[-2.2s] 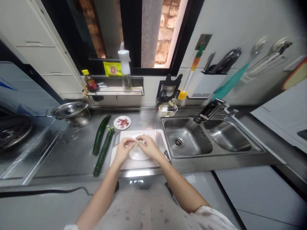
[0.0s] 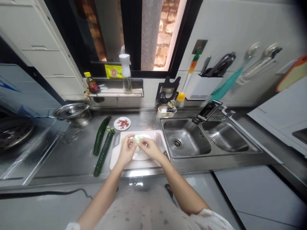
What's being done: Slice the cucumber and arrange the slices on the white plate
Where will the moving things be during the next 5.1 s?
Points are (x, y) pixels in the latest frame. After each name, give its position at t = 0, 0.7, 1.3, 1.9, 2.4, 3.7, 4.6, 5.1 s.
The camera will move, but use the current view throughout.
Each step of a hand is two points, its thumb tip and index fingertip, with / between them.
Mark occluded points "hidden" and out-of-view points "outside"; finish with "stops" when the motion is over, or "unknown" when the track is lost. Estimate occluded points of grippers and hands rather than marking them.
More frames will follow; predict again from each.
twisted cucumber slice: (137, 144) (139, 144) (146, 148) (147, 149) (147, 149) (148, 145) stops
left hand: (138, 144)/(135, 136) (139, 142)/(136, 133) (144, 146)/(144, 139) (143, 145)/(145, 141) (144, 147)/(146, 145) (143, 148)/(148, 146) stops
right hand: (139, 144)/(139, 147) (142, 143)/(141, 145) (148, 148)/(148, 150) stops

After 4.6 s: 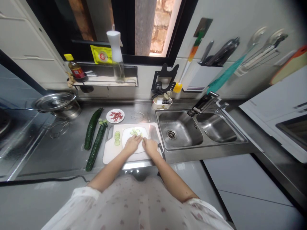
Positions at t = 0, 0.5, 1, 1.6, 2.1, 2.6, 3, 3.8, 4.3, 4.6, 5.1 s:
twisted cucumber slice: (117, 143) (117, 143) (117, 143) (117, 143) (117, 143) (117, 143) (117, 143) (119, 140) (128, 138) (129, 137) (129, 135)
left hand: (138, 141)/(143, 138) (138, 141)/(143, 138) (136, 141)/(141, 137) (139, 141)/(143, 139) (135, 137)/(139, 133) (112, 143)/(113, 140) (116, 144)/(114, 142) (118, 139)/(116, 139) (127, 139)/(125, 138) (128, 137)/(126, 136) (127, 131)/(131, 134)
right hand: (144, 142)/(144, 140) (144, 142)/(144, 140) (145, 141)/(146, 142) (144, 142)/(145, 141) (147, 137)/(147, 135) (152, 139)/(150, 137) (148, 141)/(146, 140) (145, 141)/(143, 139) (130, 137)/(129, 134) (130, 135)/(130, 137) (132, 132)/(132, 134)

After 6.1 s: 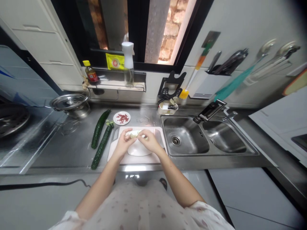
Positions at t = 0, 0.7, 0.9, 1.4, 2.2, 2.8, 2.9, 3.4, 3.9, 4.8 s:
twisted cucumber slice: (133, 136) (133, 136) (133, 136) (138, 137) (145, 139) stops
left hand: (137, 138)/(132, 129) (135, 138)/(132, 131) (136, 138)/(132, 131) (138, 139)/(134, 132) (142, 142)/(142, 138) (142, 141)/(143, 138) (142, 141)/(143, 138) (144, 142)/(144, 140) (143, 144)/(146, 141) (143, 144)/(147, 142)
right hand: (138, 136)/(139, 138) (138, 136)/(138, 139) (139, 136)/(139, 138) (141, 137)/(143, 138) (149, 139)/(150, 140) (150, 138)/(150, 139) (150, 138)/(150, 139) (151, 138)/(151, 137) (153, 136)/(154, 136) (151, 139)/(153, 138)

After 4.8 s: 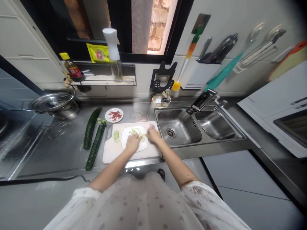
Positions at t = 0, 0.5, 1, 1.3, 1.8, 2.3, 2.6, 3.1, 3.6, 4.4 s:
left hand: (138, 140)/(142, 137) (139, 140)/(142, 137) (137, 141)/(141, 137) (138, 140)/(142, 138) (139, 139)/(142, 139) (139, 139)/(141, 139) (131, 143)/(134, 140) (114, 141)/(112, 140) (116, 140)/(114, 139) (119, 136)/(118, 136)
right hand: (146, 134)/(148, 132) (146, 134)/(148, 131) (147, 133)/(147, 131) (147, 134)/(148, 132) (147, 134)/(148, 133) (146, 130)/(147, 131) (149, 134)/(149, 135) (148, 138)/(148, 140) (147, 141)/(145, 142) (142, 139)/(141, 141)

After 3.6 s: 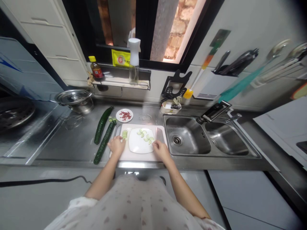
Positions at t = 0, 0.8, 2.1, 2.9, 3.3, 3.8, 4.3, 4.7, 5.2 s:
twisted cucumber slice: (124, 139) (127, 137) (137, 135) (139, 135) (139, 132) (139, 131) (141, 132) (141, 138) (141, 142)
left hand: (124, 139)/(122, 138) (128, 136)/(126, 136) (133, 132)/(131, 132) (139, 134)/(137, 128) (140, 135)/(136, 126) (141, 134)/(137, 123) (141, 134)/(139, 126) (140, 140)/(140, 133) (137, 144)/(140, 139)
right hand: (154, 144)/(153, 145) (150, 142)/(149, 143) (140, 134)/(139, 136) (141, 135)/(140, 136) (141, 135)/(140, 137) (143, 134)/(142, 136) (143, 136)/(143, 137) (143, 142)/(143, 143) (144, 146)/(142, 147)

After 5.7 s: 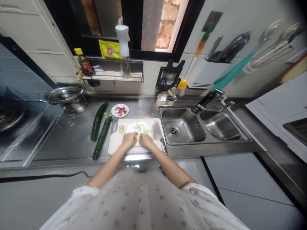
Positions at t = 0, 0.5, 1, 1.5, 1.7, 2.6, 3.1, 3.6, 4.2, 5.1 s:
round cucumber slice: (121, 130) (121, 130) (121, 130) (121, 130) (121, 130) (121, 130) (121, 130) (121, 130) (122, 129) (127, 127)
left hand: (135, 138)/(138, 134) (135, 138)/(136, 136) (135, 138)/(136, 136) (137, 138)/(137, 136) (137, 138)/(137, 136) (136, 138)/(137, 136) (135, 137)/(136, 136) (122, 131)/(119, 130) (121, 130)/(120, 130) (127, 128)/(124, 128)
right hand: (141, 140)/(140, 139) (140, 141)/(139, 141) (140, 142)/(139, 141) (140, 141)/(140, 142) (140, 141)/(139, 142) (140, 141)/(139, 141) (140, 142)/(138, 141) (140, 142)/(139, 142) (140, 142)/(139, 142) (139, 131)/(137, 131)

